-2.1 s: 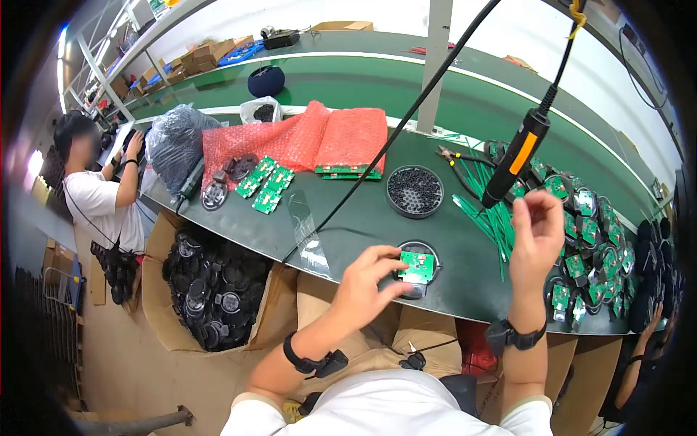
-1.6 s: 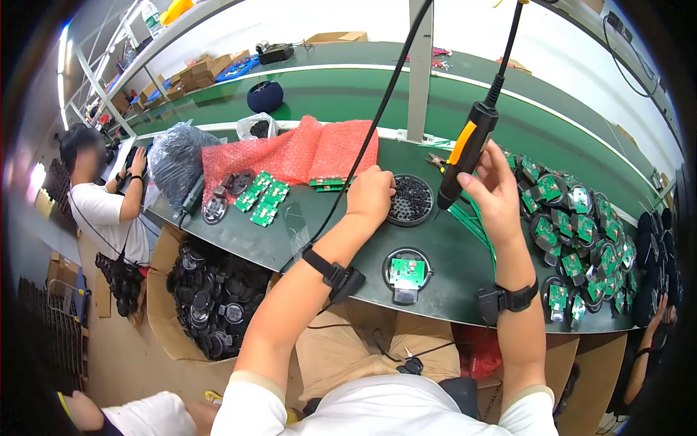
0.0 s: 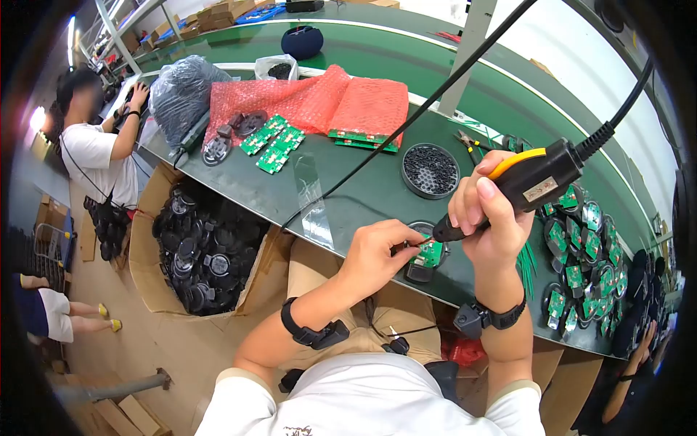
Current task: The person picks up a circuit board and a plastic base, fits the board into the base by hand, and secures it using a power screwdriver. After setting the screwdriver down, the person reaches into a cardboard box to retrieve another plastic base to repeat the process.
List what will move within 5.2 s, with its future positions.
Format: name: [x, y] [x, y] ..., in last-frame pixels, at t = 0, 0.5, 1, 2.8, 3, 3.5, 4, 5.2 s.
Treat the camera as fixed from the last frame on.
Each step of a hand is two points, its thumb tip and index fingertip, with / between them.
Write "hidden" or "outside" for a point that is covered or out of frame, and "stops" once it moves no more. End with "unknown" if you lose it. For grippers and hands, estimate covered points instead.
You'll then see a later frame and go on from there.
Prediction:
black and orange power screwdriver: [517, 187] [511, 190] [510, 187] [489, 200] [490, 196] [482, 190] [478, 189] [526, 119]
green circuit board: [428, 253] [428, 253] [425, 248] [424, 248] [424, 248] [424, 248] [424, 248] [440, 267]
round black plastic base: [425, 253] [425, 253] [422, 250] [422, 249] [423, 249] [422, 249] [422, 248] [440, 264]
left hand: [414, 248]/[420, 236] [417, 249]/[422, 236] [413, 255]/[412, 232] [422, 284]/[419, 248] [422, 284]/[418, 248] [422, 282]/[418, 248] [421, 282]/[418, 248] [413, 281]/[436, 247]
right hand: [480, 180]/[480, 162] [475, 182]/[477, 164] [469, 179]/[475, 161] [440, 194]/[455, 175] [442, 190]/[455, 172] [431, 188]/[444, 169] [431, 191]/[443, 178] [460, 283]/[467, 255]

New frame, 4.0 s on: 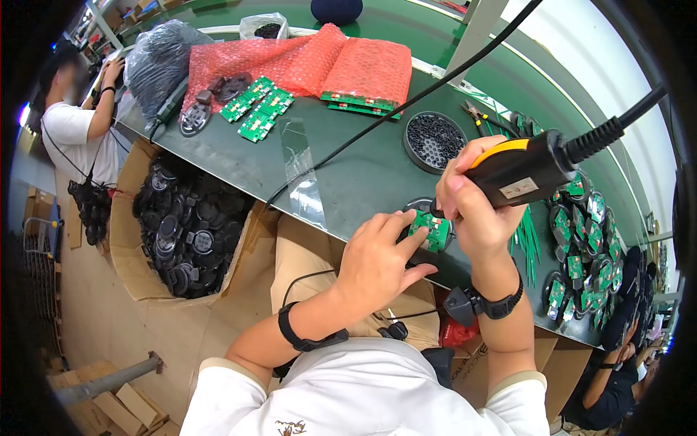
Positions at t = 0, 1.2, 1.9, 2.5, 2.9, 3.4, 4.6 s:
black and orange power screwdriver: [512, 174] [568, 102] stops
green circuit board: [430, 230] [448, 253] [505, 258] [613, 257] [612, 247] hidden hidden
round black plastic base: [427, 230] [449, 250] [504, 255] [613, 259] [612, 248] hidden hidden
green circuit board: [276, 104] [276, 104] [276, 104] [276, 104] [276, 104] [276, 104] [401, 248]
green circuit board: [256, 126] [256, 126] [256, 126] [256, 126] [256, 126] [256, 126] [365, 258]
left hand: [425, 268]/[424, 231] [417, 267]/[448, 233] [415, 224]/[433, 199] [407, 218]/[418, 204] [408, 215]/[415, 203] [360, 200]/[358, 188] [377, 258]/[375, 251]
right hand: [452, 170]/[467, 156] [467, 272]/[477, 242] [518, 276]/[527, 264] [615, 274]/[617, 271] [613, 261]/[621, 252] [465, 268]/[464, 263] [390, 255]/[410, 239]

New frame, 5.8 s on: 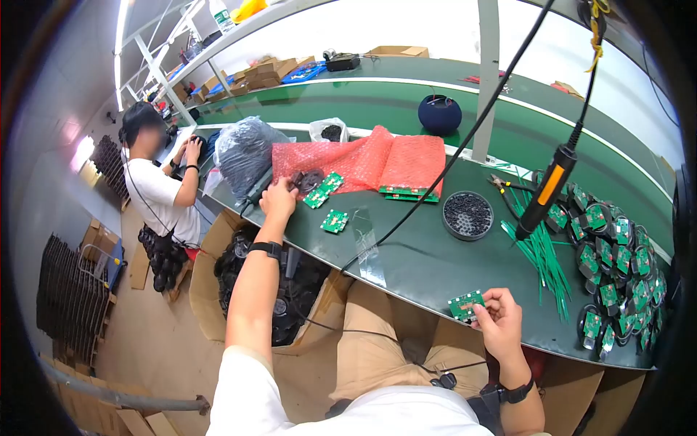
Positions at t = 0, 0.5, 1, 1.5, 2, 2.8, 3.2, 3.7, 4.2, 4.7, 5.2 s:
green circuit board: [467, 306] [474, 300] [483, 294] [476, 291] [456, 287] [450, 276] [459, 281] [454, 290] [463, 270] [457, 286] [457, 287]
round black plastic base: [277, 196] [369, 230] [449, 292] [452, 290] [451, 297] [451, 297] [451, 297] [452, 291] [463, 277] [456, 285] [456, 285]
left hand: [295, 191]/[285, 181] [374, 269]/[388, 254] [432, 316]/[444, 303] [443, 315]/[445, 295] [441, 290]/[441, 267] [442, 285]/[452, 264] [441, 312]/[438, 268] [435, 314]/[445, 284] [451, 294]/[456, 275] [449, 316]/[446, 288] [448, 317]/[444, 289]
right hand: [476, 305]/[483, 299] [483, 299]/[489, 293] [493, 293]/[498, 287] [485, 290]/[490, 277] [465, 285]/[468, 271] [461, 294]/[461, 278] [466, 299]/[466, 281] [469, 307]/[461, 291] [476, 289]/[467, 270] [466, 292]/[465, 281] [466, 294]/[463, 278]

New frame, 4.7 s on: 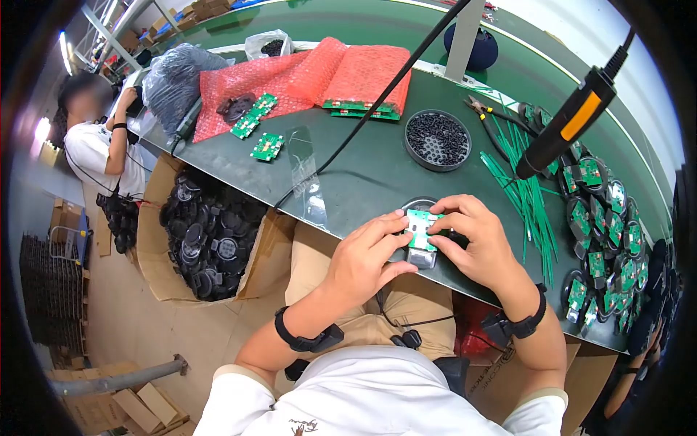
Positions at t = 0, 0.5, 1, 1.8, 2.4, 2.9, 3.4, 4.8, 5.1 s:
left hand: [411, 270]/[408, 235] [410, 271]/[405, 236] [413, 270]/[409, 230] [416, 273]/[407, 234] [422, 273]/[404, 239] [420, 275]/[405, 239] [422, 274]/[411, 233] [427, 276]/[424, 237] [426, 277]/[425, 236]
right hand: [435, 241]/[433, 227] [434, 243]/[431, 222] [434, 241]/[431, 224] [432, 243]/[431, 225] [432, 245]/[433, 226] [432, 245]/[433, 227] [434, 243]/[434, 224] [450, 224]/[455, 221] unknown

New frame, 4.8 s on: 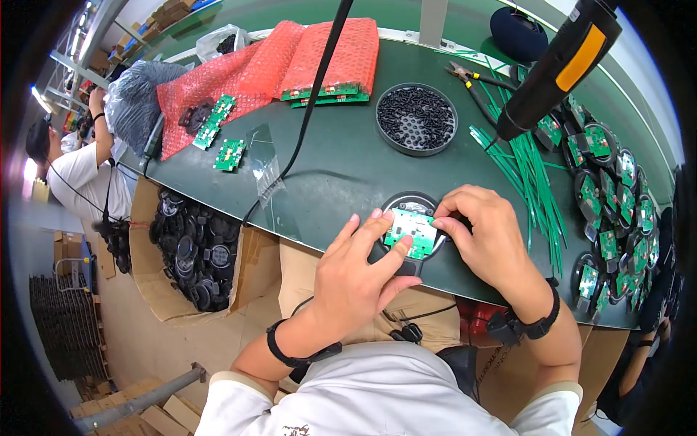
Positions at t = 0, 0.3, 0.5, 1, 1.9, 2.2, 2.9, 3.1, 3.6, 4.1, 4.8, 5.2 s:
black and orange power screwdriver: [558, 71] [558, 71] [558, 71] [558, 71] [558, 71] [558, 71] [558, 71] [558, 71] [565, 97] [597, 171] [556, 150] [548, 160]
left hand: [416, 283]/[408, 240] [415, 284]/[409, 239] [414, 283]/[409, 239] [412, 283]/[403, 236] [410, 282]/[389, 236] [407, 283]/[391, 236] [410, 106]/[405, 100] [410, 103]/[402, 99] [405, 125]/[397, 118] [380, 138]/[370, 133] [393, 227]/[402, 212] [400, 232]/[406, 214]

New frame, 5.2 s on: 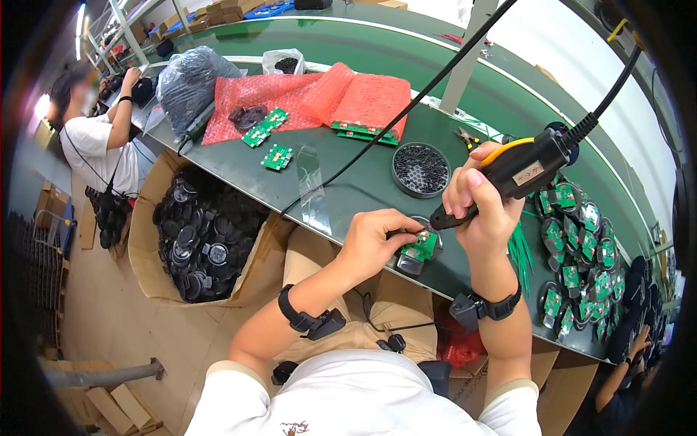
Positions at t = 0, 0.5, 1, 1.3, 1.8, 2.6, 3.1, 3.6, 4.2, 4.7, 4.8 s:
black and orange power screwdriver: [506, 177] [508, 172] [495, 174] [487, 173] [481, 175] [523, 172] [576, 151] stops
green circuit board: [420, 244] [420, 244] [425, 245] [424, 245] [424, 244] [424, 246] [424, 250] [426, 254] [505, 265] [599, 243] [609, 240]
round black plastic base: [418, 244] [418, 244] [422, 245] [421, 245] [422, 245] [422, 248] [422, 250] [426, 254] [504, 265] [598, 245] [608, 242]
left hand: [411, 237]/[417, 225] [414, 264]/[410, 236] [425, 283]/[418, 243] [423, 283]/[418, 241] [423, 281]/[418, 242] [418, 283]/[416, 239] [414, 286]/[417, 232] [417, 291]/[419, 237] [405, 227]/[408, 214] [409, 233]/[410, 224] [408, 233]/[407, 225]
right hand: [469, 171]/[472, 147] [467, 165]/[474, 147] [449, 171]/[458, 155] [442, 171]/[450, 154] [433, 181]/[443, 167] [483, 170]/[495, 142] [468, 260]/[481, 235] [449, 262]/[455, 246] [525, 275]/[528, 267] [610, 257]/[612, 259] [612, 256]/[615, 258]

